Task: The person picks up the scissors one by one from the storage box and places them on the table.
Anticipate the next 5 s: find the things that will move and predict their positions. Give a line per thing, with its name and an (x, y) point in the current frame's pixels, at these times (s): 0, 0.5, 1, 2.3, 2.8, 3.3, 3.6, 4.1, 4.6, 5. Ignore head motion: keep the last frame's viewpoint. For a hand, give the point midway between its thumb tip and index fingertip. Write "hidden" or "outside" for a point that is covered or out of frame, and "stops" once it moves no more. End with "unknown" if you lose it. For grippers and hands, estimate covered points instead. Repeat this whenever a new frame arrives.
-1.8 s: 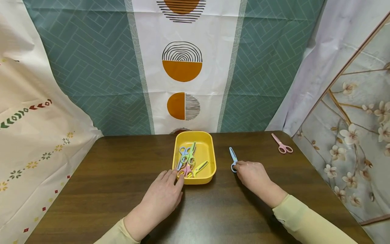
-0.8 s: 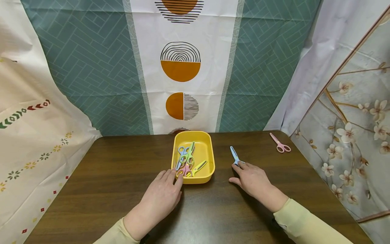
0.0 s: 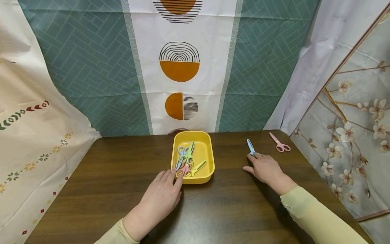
light blue scissors: (252, 150) (259, 146) (263, 144) stops
right hand: (245, 163) (252, 159) (256, 157) (259, 153) (259, 154) (250, 151) (242, 151) (229, 152) (218, 154) (208, 158)

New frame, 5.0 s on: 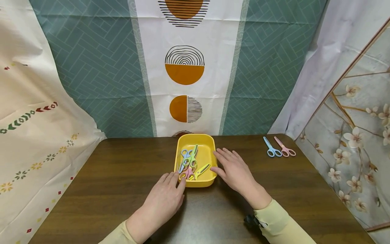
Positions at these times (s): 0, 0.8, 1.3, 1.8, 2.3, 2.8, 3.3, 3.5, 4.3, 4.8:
right hand: (211, 161) (191, 166) (184, 164) (183, 165) (185, 170) (188, 166) (187, 166) (189, 167) (191, 167) (193, 167)

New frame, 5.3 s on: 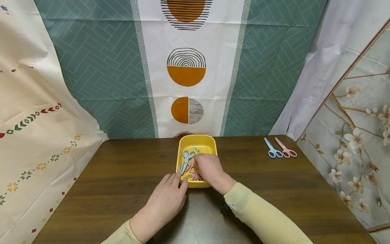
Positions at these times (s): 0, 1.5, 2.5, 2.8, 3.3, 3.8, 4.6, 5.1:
green scissors: (197, 156) (217, 150) (235, 163) (235, 166) (235, 168) stops
right hand: (195, 164) (216, 159) (236, 172) (235, 177) (234, 183) (232, 181) (231, 188) (230, 187)

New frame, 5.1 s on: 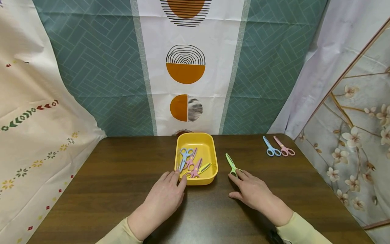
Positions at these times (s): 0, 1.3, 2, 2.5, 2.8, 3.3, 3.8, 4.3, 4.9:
green scissors: (234, 167) (246, 155) (252, 150) (254, 148) stops
right hand: (228, 185) (239, 168) (244, 163) (247, 159) (247, 158) (248, 158) (249, 158) (248, 158) (244, 156)

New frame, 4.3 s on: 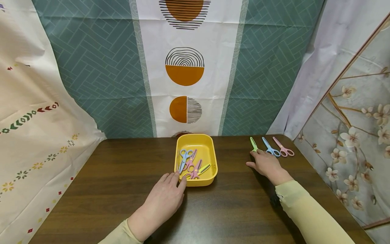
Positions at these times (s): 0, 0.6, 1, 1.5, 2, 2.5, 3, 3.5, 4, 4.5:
right hand: (247, 159) (243, 157) (236, 156) (228, 157) (221, 157) (215, 158) (205, 164) (197, 168) (193, 173) (192, 176)

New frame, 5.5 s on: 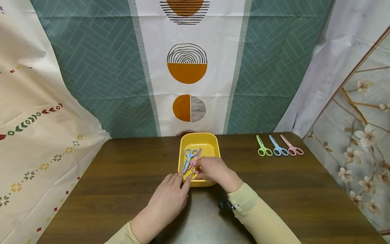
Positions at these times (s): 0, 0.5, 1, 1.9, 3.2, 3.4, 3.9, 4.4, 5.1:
pink scissors with purple blades: (200, 169) (201, 167) (203, 164) (202, 156) (221, 147) (229, 148) (241, 151) (243, 160) (242, 167)
right hand: (195, 178) (194, 178) (196, 174) (197, 165) (216, 159) (223, 159) (235, 162) (240, 171) (240, 176)

